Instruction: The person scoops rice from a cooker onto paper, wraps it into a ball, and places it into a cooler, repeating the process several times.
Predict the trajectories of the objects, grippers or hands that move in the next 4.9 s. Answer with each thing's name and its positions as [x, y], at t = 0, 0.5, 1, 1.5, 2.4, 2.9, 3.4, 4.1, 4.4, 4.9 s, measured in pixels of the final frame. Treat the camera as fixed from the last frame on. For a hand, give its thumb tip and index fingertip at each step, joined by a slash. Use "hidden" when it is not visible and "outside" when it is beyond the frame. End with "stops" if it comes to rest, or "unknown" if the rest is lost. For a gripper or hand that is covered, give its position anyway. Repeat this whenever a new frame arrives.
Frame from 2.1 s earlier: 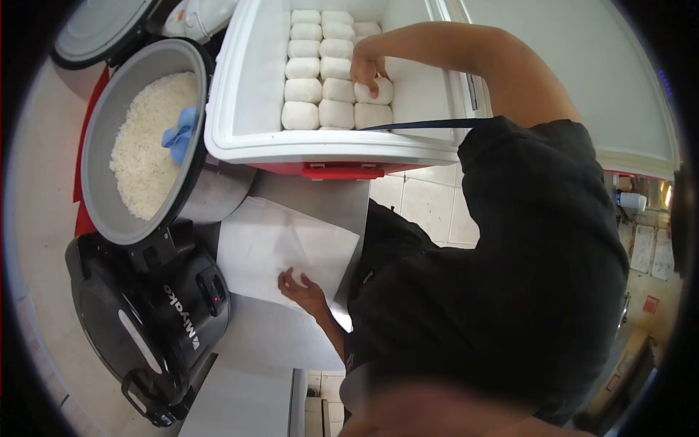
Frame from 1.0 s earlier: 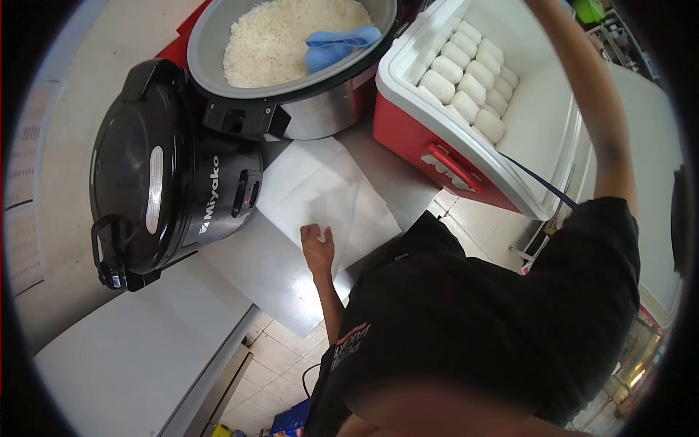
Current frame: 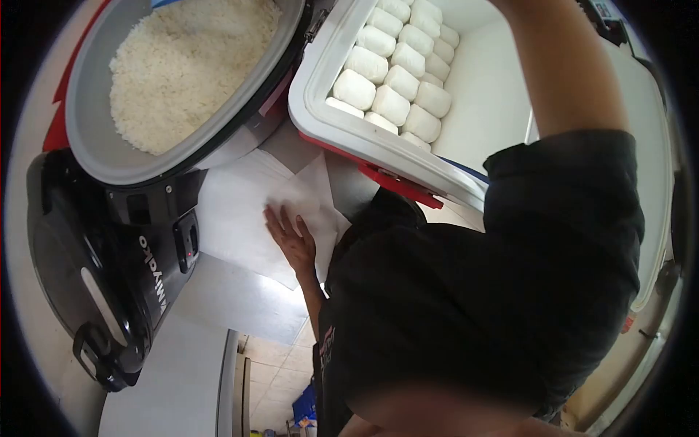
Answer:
blue plastic rice scoop: [164, 3] [175, 56] [204, 80] [149, 61] [159, 102] [140, 45] [213, 139] [300, 230] [274, 224] [254, 250]
white paper rice wrap: [300, 213] [302, 204] [291, 204] [289, 203] [291, 211] [295, 209] [291, 224] [288, 244] [278, 243] [271, 244]
left hand: [294, 214]/[276, 205] [299, 200]/[281, 188] [266, 165]/[232, 169] [275, 173]/[254, 168] [278, 173]/[260, 169] [283, 189]/[264, 183] unknown
right hand: [424, 201]/[430, 171] [225, 33]/[231, 17] [209, 82]/[223, 72] [163, 40]/[164, 26] [167, 105]/[183, 87] [141, 46]/[148, 62] unknown

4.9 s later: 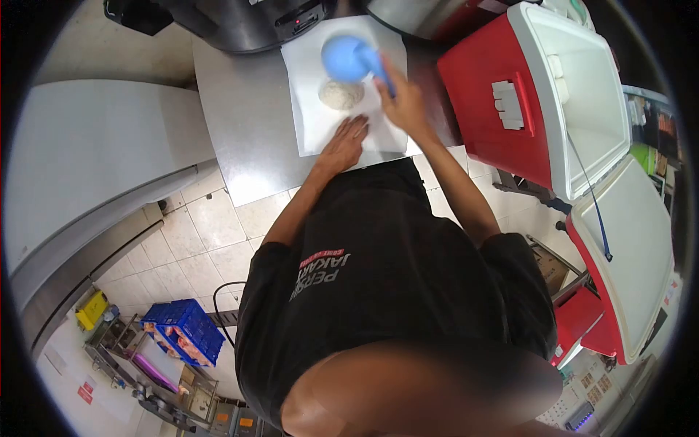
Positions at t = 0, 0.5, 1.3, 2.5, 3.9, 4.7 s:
blue plastic rice scoop: [358, 60] hidden hidden hidden hidden outside
white paper rice wrap: [342, 96] [343, 95] [349, 117] stops
left hand: [358, 142]/[366, 125] [346, 138]/[363, 126] [311, 124]/[314, 120] [334, 105]/[344, 87] [328, 104]/[331, 90] [334, 117]/[329, 103]
right hand: [378, 75]/[383, 48] outside [390, 120]/[390, 121] [376, 103]/[371, 99] [366, 108]/[371, 90] [361, 148]/[370, 118]

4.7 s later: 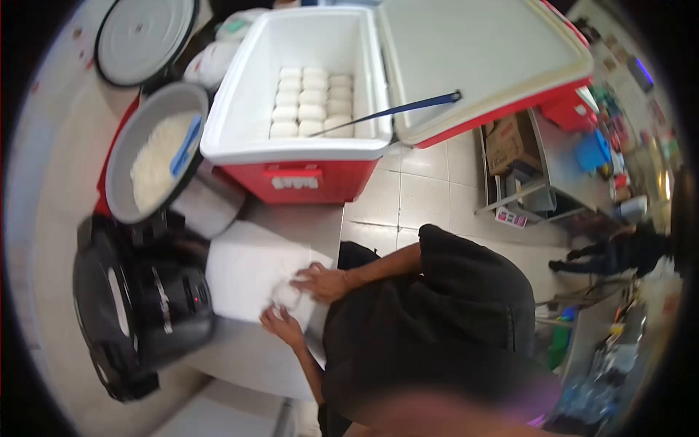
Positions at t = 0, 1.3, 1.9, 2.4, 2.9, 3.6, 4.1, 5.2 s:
blue plastic rice scoop: [186, 146] [186, 146] [186, 146] [186, 146] [186, 146] [159, 175] [170, 180] [156, 186]
white paper rice wrap: [287, 294] [201, 291] [321, 85] [325, 112] [249, 122] stops
white paper rice wrap: hidden [272, 282] [269, 279] [267, 277] [249, 274] [244, 274] [244, 278] [241, 279]
left hand: [282, 307]/[271, 306] [274, 281]/[264, 281] [282, 281]/[270, 280] [276, 277]/[267, 276] [235, 234]/[223, 250] [219, 224]/[211, 242] [213, 223]/[215, 233] [216, 222]/[218, 231]
right hand: [315, 297]/[292, 282] [220, 305]/[194, 286] [348, 92]/[342, 81] [345, 112]/[345, 111] [158, 142]/[163, 135] [163, 167]/[169, 159] [175, 178]/[181, 169] [163, 180]/[169, 175]

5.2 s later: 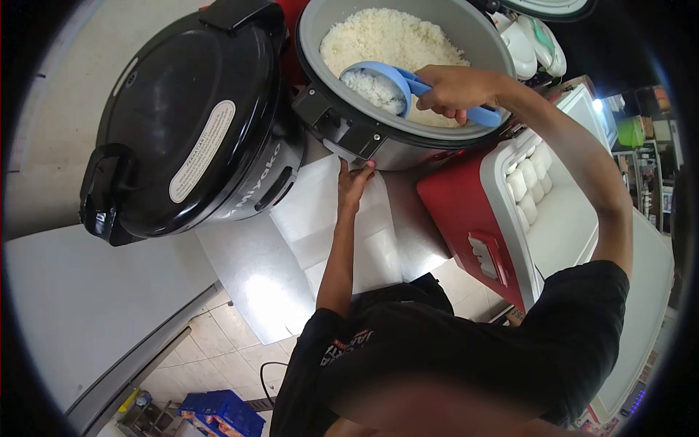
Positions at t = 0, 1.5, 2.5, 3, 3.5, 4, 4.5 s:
blue plastic rice scoop: [402, 87] [376, 239] hidden hidden hidden hidden hidden
white paper rice wrap: [333, 219] [347, 246] [334, 243] [334, 248] [346, 255] [339, 252] [340, 248]
left hand: [374, 157]/[359, 155] [359, 278]/[371, 265] [337, 278]/[345, 266] [319, 283]/[325, 273] [313, 259]/[310, 259] [356, 277]/[355, 257] [352, 273]/[352, 256]
right hand: [423, 102]/[430, 103] [382, 240]/[375, 239] [457, 132]/[475, 79] [380, 256]/[374, 252] [378, 244]/[380, 236] [348, 225]/[345, 208] [352, 230]/[341, 222]

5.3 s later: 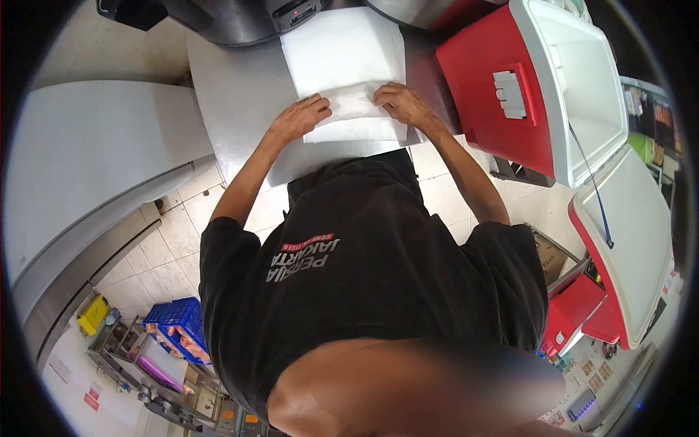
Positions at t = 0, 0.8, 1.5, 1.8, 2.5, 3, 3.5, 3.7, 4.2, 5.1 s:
white paper rice wrap: [352, 102] [348, 95] [349, 101] [350, 101] [356, 86] [362, 53] [607, 86] [569, 107] [554, 109] [563, 74]
white paper rice wrap: hidden hidden hidden hidden hidden hidden [361, 82] [364, 77] [367, 70] [355, 55]
left hand: [316, 114]/[325, 110] [325, 97]/[326, 87] [333, 106]/[329, 99] [331, 97]/[328, 92] [346, 100]/[348, 86] [366, 89]/[349, 71] [366, 104]/[364, 87] [367, 101]/[365, 86] [376, 82]/[373, 70] [403, 33]/[376, 5]
right hand: [383, 102]/[378, 101] [369, 90]/[365, 71] [372, 116]/[367, 100] [367, 119]/[367, 100] [357, 105]/[362, 86] [362, 73]/[371, 37] [589, 70]/[585, 61] [563, 109]/[563, 101] [550, 117]/[550, 112] outside

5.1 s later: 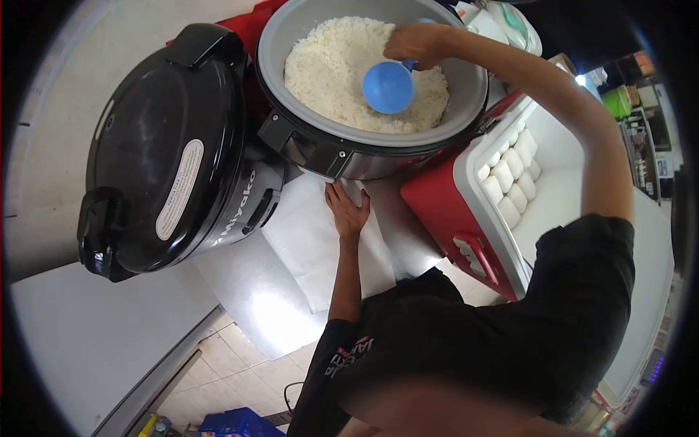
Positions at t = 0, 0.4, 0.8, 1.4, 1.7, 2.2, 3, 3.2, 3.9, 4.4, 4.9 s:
blue plastic rice scoop: [393, 80] [374, 19] [318, 54] [382, 90] [384, 70] [357, 175] [335, 262] [332, 261] hidden hidden hidden
white paper rice wrap: [328, 235] [326, 235] [325, 234] [329, 238] [329, 240] [331, 238] [331, 260] [330, 262] [329, 257] [331, 265] [336, 269]
left hand: [362, 189]/[328, 171] [361, 189]/[333, 172] [359, 189]/[338, 172] [358, 189]/[332, 168] [359, 189]/[332, 168] [370, 205]/[365, 200] [348, 288]/[346, 275] [346, 291]/[344, 280] [331, 291]/[330, 285] [324, 297]/[317, 282] [300, 280]/[302, 282]
right hand: [414, 62]/[397, 56] [405, 24]/[405, 18] [350, 56]/[349, 50] [411, 97]/[387, 91] [405, 72]/[389, 73] outside [358, 261]/[346, 247] [355, 261]/[338, 250] [398, 195]/[410, 152] [373, 263]/[363, 256] [367, 254]/[373, 254]

